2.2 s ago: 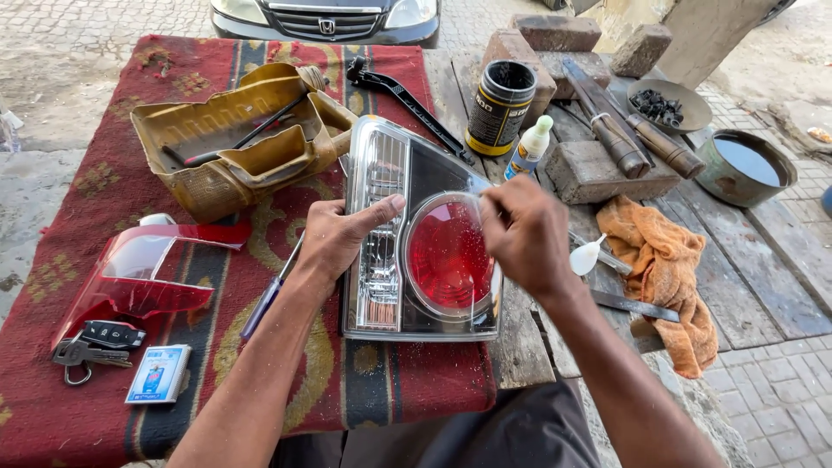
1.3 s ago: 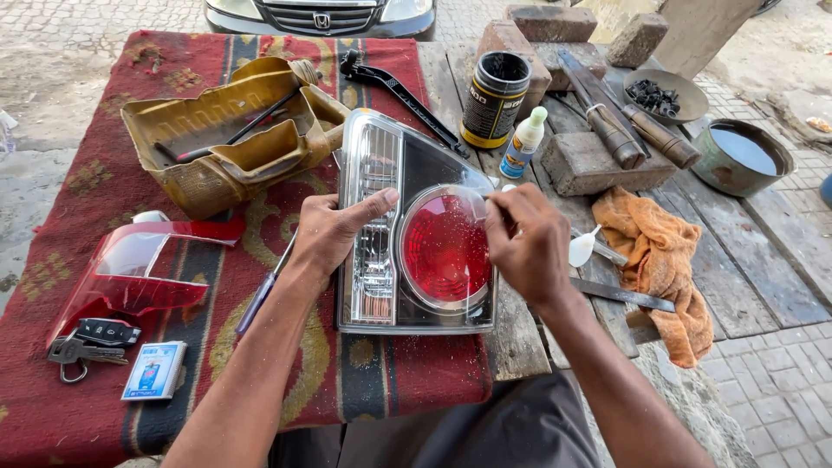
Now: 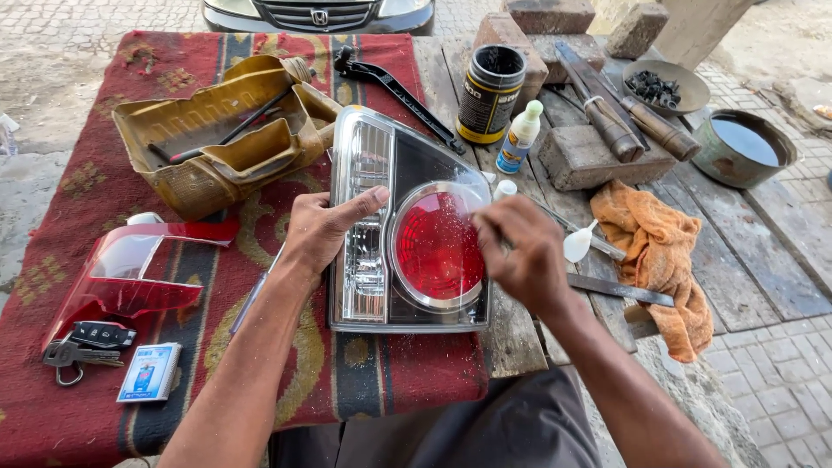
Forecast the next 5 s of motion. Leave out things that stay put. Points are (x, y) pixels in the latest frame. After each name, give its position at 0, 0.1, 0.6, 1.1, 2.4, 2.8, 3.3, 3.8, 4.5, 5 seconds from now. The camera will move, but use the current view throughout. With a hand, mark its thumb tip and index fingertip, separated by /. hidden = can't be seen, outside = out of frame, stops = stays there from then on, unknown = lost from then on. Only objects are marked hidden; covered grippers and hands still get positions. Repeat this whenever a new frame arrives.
car tail light with round red lens: (410, 231) (411, 232) (408, 232) (406, 232) (402, 213) (401, 242) (401, 246) stops
small flat metal scraper blade: (510, 229) (511, 230) hidden hidden (517, 242) (516, 264) (507, 263) (483, 194) (472, 223) (469, 235)
left hand: (400, 189)/(365, 223) (397, 189)/(364, 225) (397, 191)/(364, 221) (398, 192)/(368, 221) (376, 169)/(353, 201) (376, 170)/(361, 214) (416, 172)/(388, 121) (451, 151)/(445, 171) stops
right hand: (481, 219)/(473, 218) (492, 213)/(484, 209) (482, 223)/(476, 220) (475, 226)/(471, 224) (523, 208)/(517, 206) (517, 230)/(511, 228) (502, 226)/(497, 221) (487, 192)/(481, 187) (482, 217)/(466, 222) (473, 230)/(462, 236)

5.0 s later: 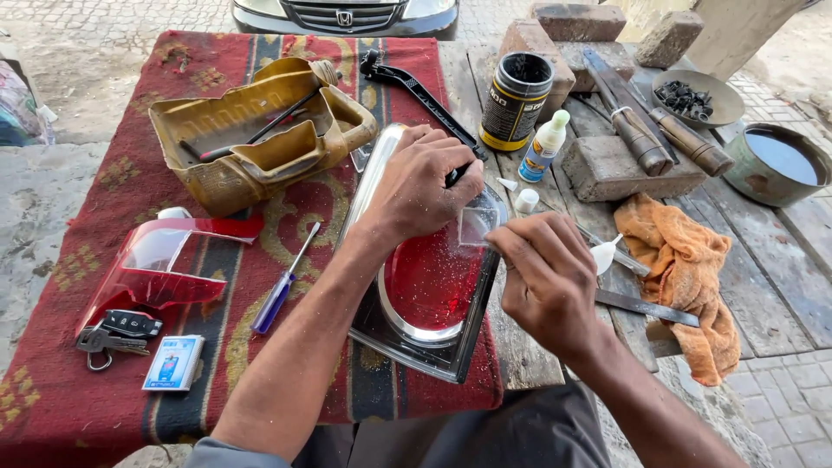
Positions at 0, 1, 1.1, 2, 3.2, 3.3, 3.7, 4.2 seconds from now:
right hand: (497, 238)/(486, 244) (509, 221)/(493, 231) (516, 211)/(501, 219) (508, 222)/(491, 232) (504, 245)/(488, 252) (512, 220)/(495, 228) (509, 250)/(489, 254) (507, 246)/(487, 251)

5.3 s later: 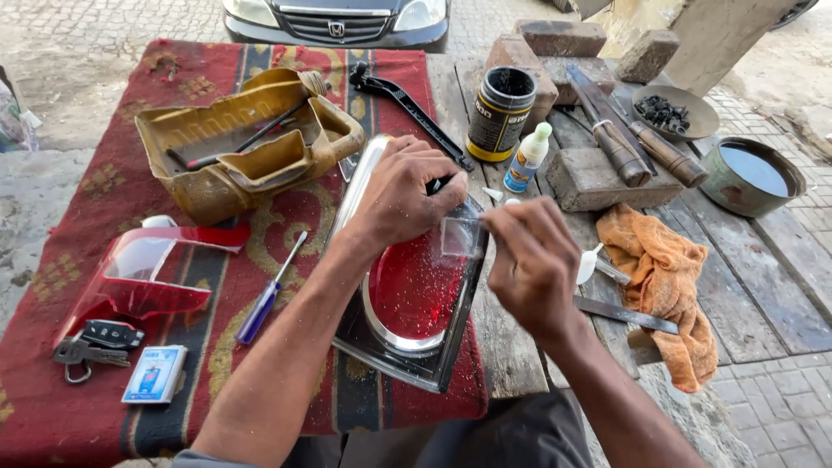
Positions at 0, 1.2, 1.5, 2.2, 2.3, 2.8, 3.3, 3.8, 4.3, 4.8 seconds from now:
right hand: (497, 217)/(478, 224) (489, 241)/(467, 253) (501, 218)/(483, 230) (492, 242)/(471, 250) (497, 228)/(478, 236) (487, 247)/(474, 256) (494, 250)/(476, 258) (493, 255)/(474, 263) stops

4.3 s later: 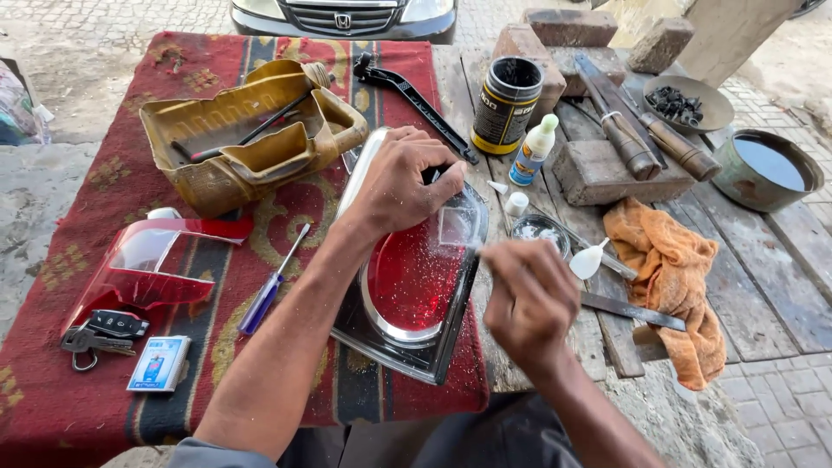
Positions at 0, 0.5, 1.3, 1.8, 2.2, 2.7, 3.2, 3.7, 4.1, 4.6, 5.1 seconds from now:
right hand: (494, 253)/(474, 257) (496, 255)/(472, 260) (483, 252)/(464, 258) (478, 269)/(457, 275) (498, 224)/(475, 235) (502, 215)/(485, 226) (480, 232)/(464, 241) (494, 213)/(481, 219) (482, 247)/(459, 259) stops

